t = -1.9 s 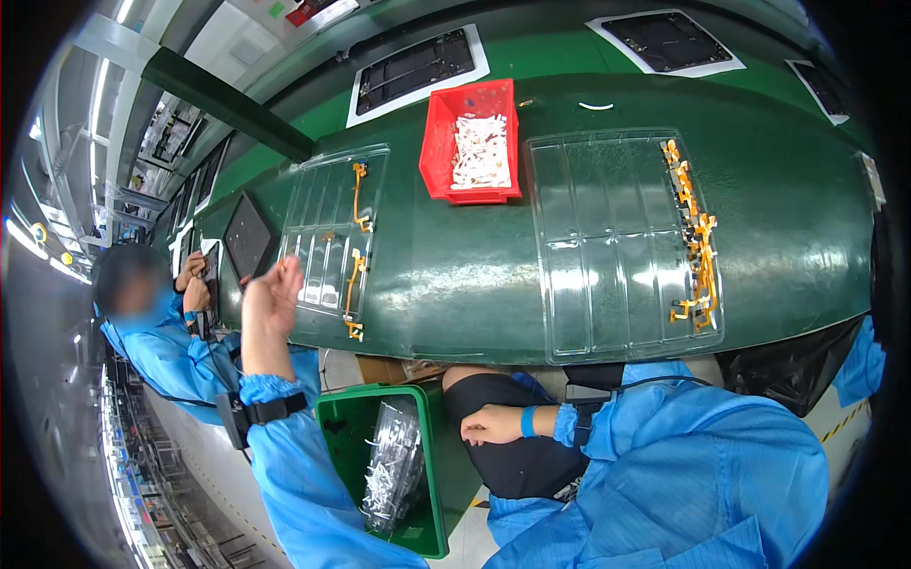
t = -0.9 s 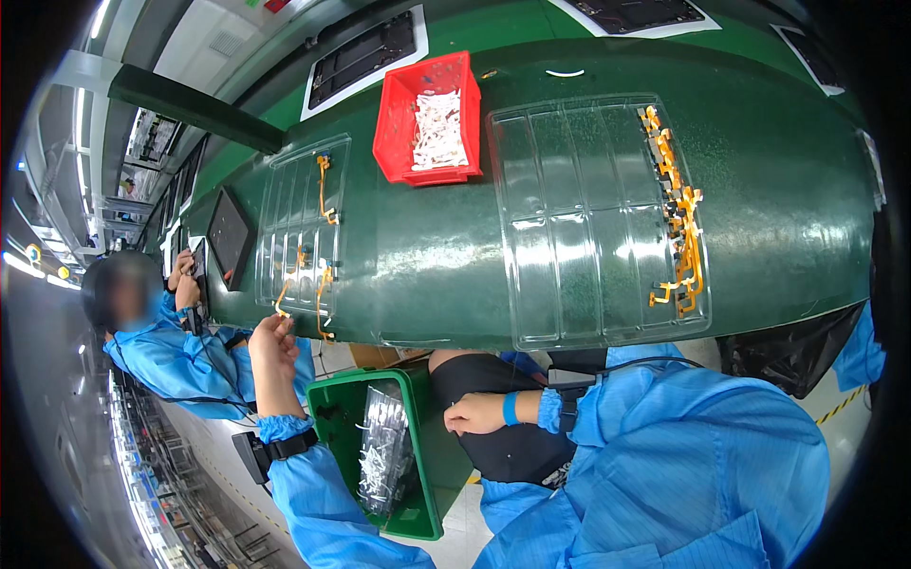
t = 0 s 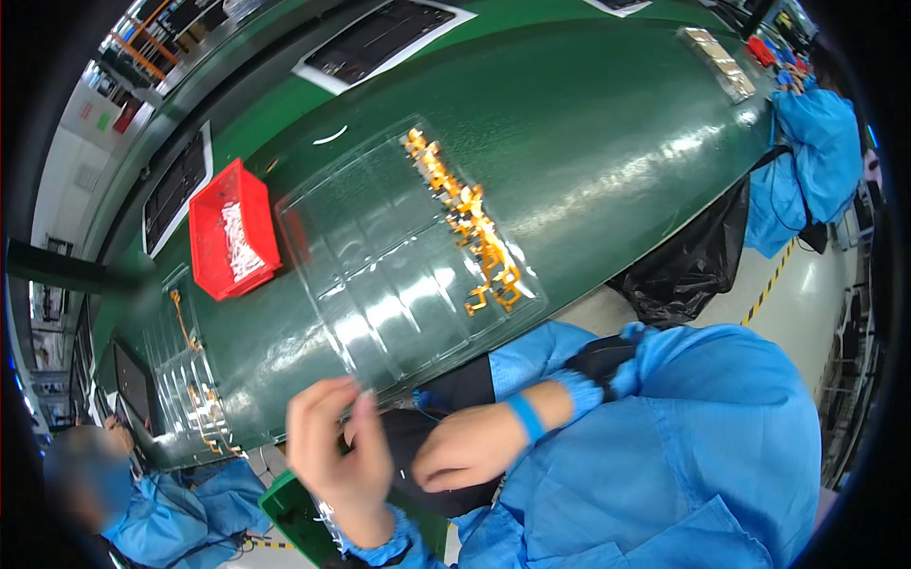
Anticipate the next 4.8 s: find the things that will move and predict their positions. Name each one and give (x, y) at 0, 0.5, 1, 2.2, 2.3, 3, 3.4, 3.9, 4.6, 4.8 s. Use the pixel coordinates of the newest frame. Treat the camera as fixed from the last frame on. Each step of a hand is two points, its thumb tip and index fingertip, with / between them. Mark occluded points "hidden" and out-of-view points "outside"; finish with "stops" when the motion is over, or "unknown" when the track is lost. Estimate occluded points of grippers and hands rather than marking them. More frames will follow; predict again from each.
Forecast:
orange flex cable: hidden (487, 264) (489, 263) (480, 395) (450, 434) outside (372, 566) (371, 553) stops
left hand: (356, 398)/(348, 392) (472, 297)/(465, 286) (468, 245)/(457, 230) (391, 426)/(371, 404) (384, 482)/(364, 464) outside outside (378, 558)/(371, 565) stops
right hand: (436, 490)/(439, 485) (516, 296)/(505, 273) (519, 289)/(512, 256) (536, 367)/(521, 362) (503, 418)/(490, 417) (360, 568)/outside (371, 567)/(373, 567) (376, 560)/(381, 554) (372, 555)/(381, 548) (375, 552)/(382, 545)

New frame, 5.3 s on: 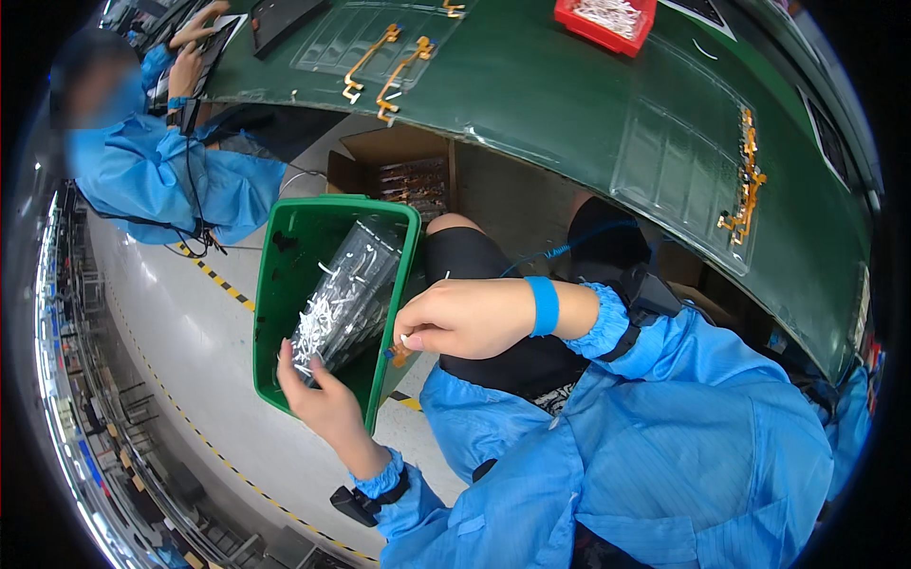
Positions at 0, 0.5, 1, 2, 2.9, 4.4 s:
orange flex cable: (400, 350) (414, 375) (430, 383) (407, 355) (437, 322) (445, 257)
left hand: (304, 360)/(298, 356) (405, 364)/(393, 365) (413, 367)/(406, 373) (330, 374)/(318, 365) (412, 304)/(411, 295) (330, 375)/(317, 367)
right hand: (410, 349)/(414, 350) (422, 382)/(424, 374) (427, 375)/(435, 392) (404, 341)/(404, 361) (454, 345)/(440, 349) (444, 235)/(434, 243)

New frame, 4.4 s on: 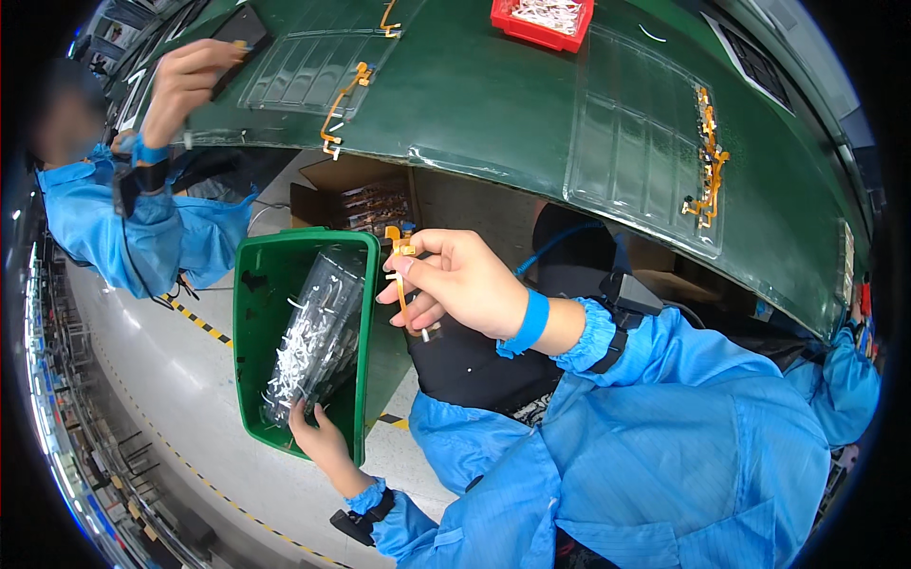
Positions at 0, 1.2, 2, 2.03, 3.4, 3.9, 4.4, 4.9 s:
orange flex cable: (401, 284) (439, 339) (447, 338) (446, 339) (473, 355) (478, 363) (476, 353) (456, 350)
left hand: (314, 408)/(300, 402) (425, 366)/(417, 361) (463, 362)/(460, 355) (463, 362)/(460, 355) (446, 354)/(440, 353) (451, 358)/(443, 358) (433, 376)/(428, 382) (356, 380)/(380, 371)
right hand: (396, 263)/(390, 271) (431, 332)/(423, 341) (484, 362)/(449, 352) (484, 362)/(450, 353) (472, 360)/(467, 343) (475, 362)/(467, 346) (467, 350)/(460, 342) (471, 361)/(454, 357)

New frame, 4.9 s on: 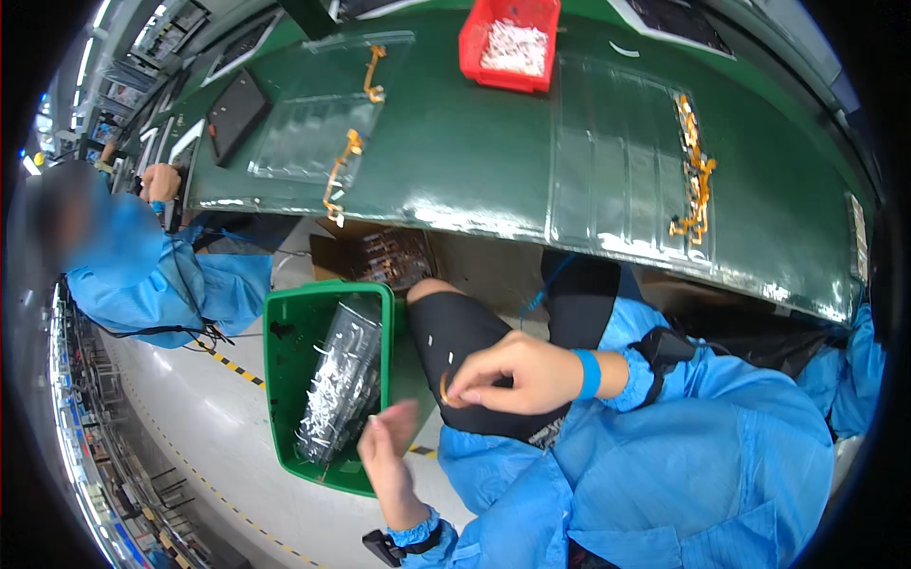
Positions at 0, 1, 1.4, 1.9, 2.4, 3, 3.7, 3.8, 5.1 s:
orange flex cable: (448, 393) (301, 284) (251, 178) (281, 159) (304, 152) (295, 156) stops
left hand: (379, 419)/(402, 410) (268, 252)/(271, 229) (236, 161)/(245, 141) (284, 140)/(288, 134) (300, 157)/(304, 152) (294, 163)/(292, 155) (621, 222)/(619, 207) (642, 231)/(646, 210) (434, 379)/(454, 373)
right hand: (472, 399)/(457, 396) (384, 313)/(369, 285) (407, 290)/(396, 280) (427, 349)/(422, 347) (430, 358)/(430, 358) (434, 362)/(433, 363) (518, 350)/(516, 344) (525, 363)/(522, 357) (556, 284)/(512, 315)

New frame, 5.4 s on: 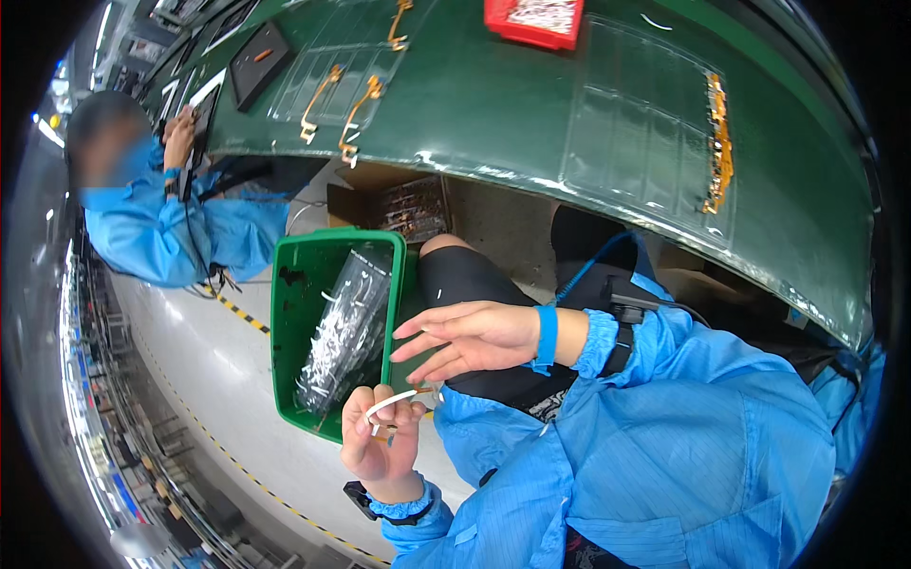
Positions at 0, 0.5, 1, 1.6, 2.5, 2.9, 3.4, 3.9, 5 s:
orange flex cable: (391, 401) (376, 392) (387, 388) (419, 387) (397, 357) (403, 366) (410, 366) (419, 369) (428, 373)
left hand: (360, 425)/(364, 424) (347, 435)/(347, 432) (360, 425)/(371, 422) (417, 386)/(406, 386) (332, 398)/(326, 395) (401, 382)/(391, 385) (418, 385)/(406, 387) (416, 384)/(409, 385) (404, 392)/(391, 364)
right hand: (429, 321)/(402, 339) (414, 353)/(400, 366) (413, 369)/(410, 378) (431, 390)/(431, 392) (400, 357)/(404, 371) (405, 366)/(410, 378) (416, 370)/(421, 380) (424, 375)/(435, 379) (437, 374)/(447, 382)

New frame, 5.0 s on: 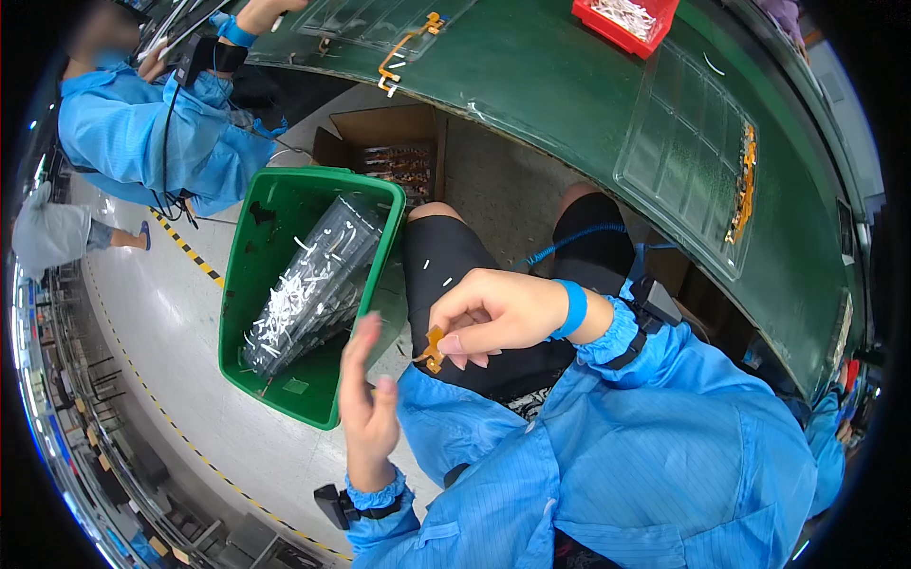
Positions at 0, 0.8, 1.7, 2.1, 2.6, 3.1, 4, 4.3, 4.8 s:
orange flex cable: (431, 350) (478, 335) (464, 329) (449, 336) (485, 340) (477, 337) (455, 332) (450, 337) (485, 311)
left hand: (390, 368)/(377, 333) (451, 328)/(447, 317) (306, 343)/(303, 329) (307, 348)/(295, 338) (446, 335)/(465, 321) (468, 344)/(478, 342) (317, 332)/(306, 315) (322, 337)/(320, 328) (465, 306)/(466, 306)
right hand: (445, 352)/(450, 363) (498, 340)/(491, 354) (504, 334)/(491, 332) (498, 346)/(485, 341) (534, 347)/(516, 339) (499, 339)/(496, 340) (482, 338)/(475, 339) (469, 328)/(467, 339) (507, 303)/(499, 313)

